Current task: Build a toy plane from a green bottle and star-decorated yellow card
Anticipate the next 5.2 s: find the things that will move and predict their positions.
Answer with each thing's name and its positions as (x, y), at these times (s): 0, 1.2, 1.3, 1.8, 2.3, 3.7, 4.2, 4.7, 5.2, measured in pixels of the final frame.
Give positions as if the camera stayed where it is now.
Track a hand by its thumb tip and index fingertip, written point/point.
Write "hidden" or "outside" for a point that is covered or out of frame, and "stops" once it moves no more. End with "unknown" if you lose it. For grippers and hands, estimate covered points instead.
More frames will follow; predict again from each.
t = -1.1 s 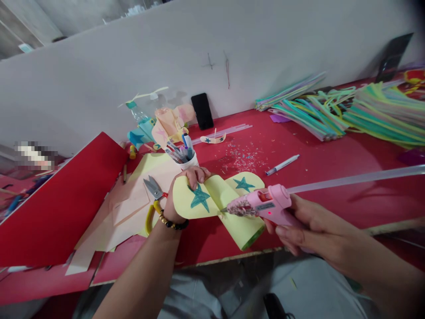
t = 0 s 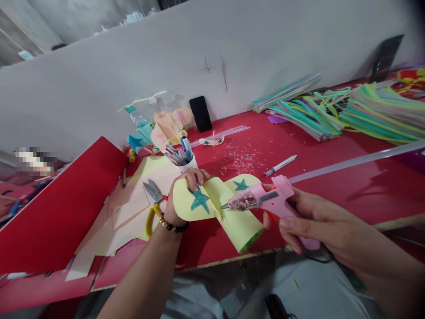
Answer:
green bottle plane with yellow star wings: (229, 208) (234, 209) (235, 209) (236, 208) (236, 208) (210, 214) stops
pink hot glue gun: (274, 198) (299, 165) (300, 164) (300, 172) stops
left hand: (191, 183)/(193, 193) (219, 221)/(226, 208) (220, 219)/(229, 205) (219, 216)/(231, 201) (217, 219)/(232, 204) (196, 230)/(195, 226) (200, 230)/(200, 229) (197, 223)/(201, 227) (200, 224)/(201, 230)

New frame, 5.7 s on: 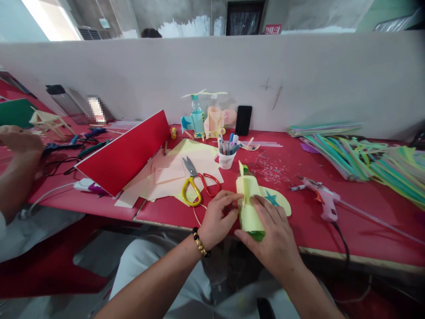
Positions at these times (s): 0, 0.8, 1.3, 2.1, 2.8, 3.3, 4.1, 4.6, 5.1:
green bottle plane with yellow star wings: (250, 198) (249, 201) (250, 200) (250, 199) (249, 199) (247, 199) (246, 193) (245, 203) (246, 190)
left hand: (239, 212)/(245, 201) (239, 207)/(250, 199) (244, 199)/(243, 191) (243, 199)/(244, 193) (243, 200)/(243, 194) (238, 193)/(239, 187) (231, 173)/(222, 164) (223, 182)/(214, 175) (219, 188)/(208, 174)
right hand: (239, 228)/(252, 200) (239, 230)/(251, 202) (238, 229)/(250, 201) (239, 228)/(250, 201) (238, 228)/(249, 202) (236, 229)/(250, 199) (227, 244)/(232, 207) (240, 166)/(245, 164) unknown

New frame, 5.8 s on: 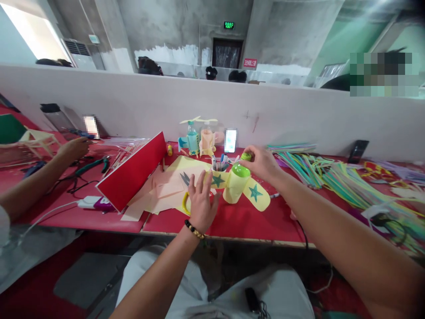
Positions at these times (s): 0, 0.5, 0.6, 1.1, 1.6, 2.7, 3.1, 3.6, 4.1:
left hand: (217, 192)/(213, 174) (217, 178)/(214, 163) (218, 178)/(217, 163) (221, 180)/(225, 166) (229, 176)/(231, 156) (217, 176)/(228, 161) (216, 179)/(213, 167) (227, 186)/(222, 173) (229, 187)/(222, 170)
right hand: (240, 162)/(243, 157) (240, 163)/(239, 152) (239, 165)/(240, 149) (235, 175)/(239, 152) (235, 178)/(237, 160) (235, 177)/(235, 164) (236, 179)/(233, 165) (235, 181)/(231, 167) (236, 183)/(232, 162)

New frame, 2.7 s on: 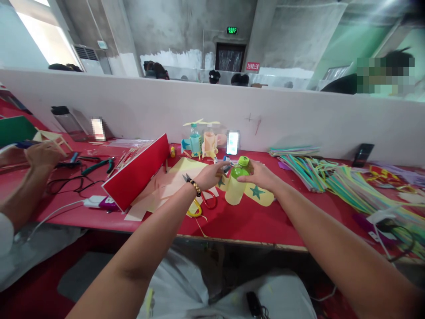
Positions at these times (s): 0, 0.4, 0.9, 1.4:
left hand: (219, 177)/(231, 163) (218, 181)/(215, 169) (230, 188)/(224, 175) (231, 189)/(224, 172)

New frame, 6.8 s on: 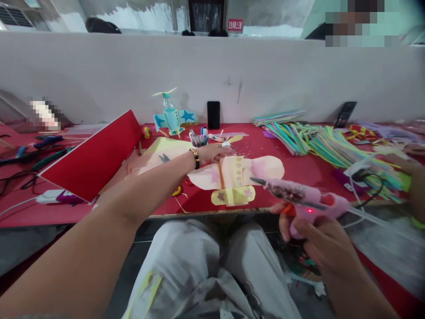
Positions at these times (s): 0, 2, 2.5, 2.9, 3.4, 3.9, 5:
green bottle plane with yellow star wings: hidden (219, 232) (190, 194) (165, 162) (166, 157) stops
pink hot glue gun: (302, 198) (294, 167) (296, 168) (296, 166) (296, 167) (289, 154) (269, 154)
pink and yellow bottle plane: (231, 175) (239, 180) (239, 180) (239, 180) (239, 180) (232, 175) (229, 181)
left hand: (235, 150)/(232, 155) (214, 258)/(217, 257) unknown
right hand: (291, 219)/(281, 221) (284, 175)/(285, 173) (288, 171)/(285, 171) (290, 171)/(286, 170) (289, 174)/(289, 174) (286, 166)/(284, 169) (268, 161)/(265, 170)

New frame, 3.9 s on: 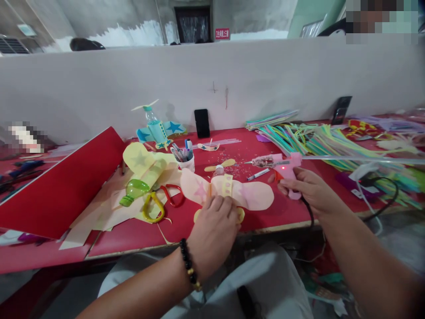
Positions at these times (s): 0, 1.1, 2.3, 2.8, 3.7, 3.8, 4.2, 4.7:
pink hot glue gun: (282, 166) (259, 167) (249, 167) (273, 162) (270, 166) (270, 166) (272, 175) (273, 174)
pink and yellow bottle plane: (223, 190) (220, 197) (221, 200) (221, 198) (223, 197) (223, 198) (221, 197) (219, 198)
left hand: (238, 224)/(238, 211) (219, 190)/(224, 176) (209, 195)/(222, 196) (223, 191)/(225, 187) (229, 195)/(232, 196) (229, 196)/(232, 196) (227, 196)/(230, 189) (215, 187)/(220, 188)
right hand: (280, 181)/(279, 183) (258, 176)/(257, 185) (249, 178)/(252, 182) (273, 166)/(270, 175) (266, 166)/(273, 179) (266, 166)/(274, 179) (271, 167)/(276, 174) (232, 182)/(230, 186)

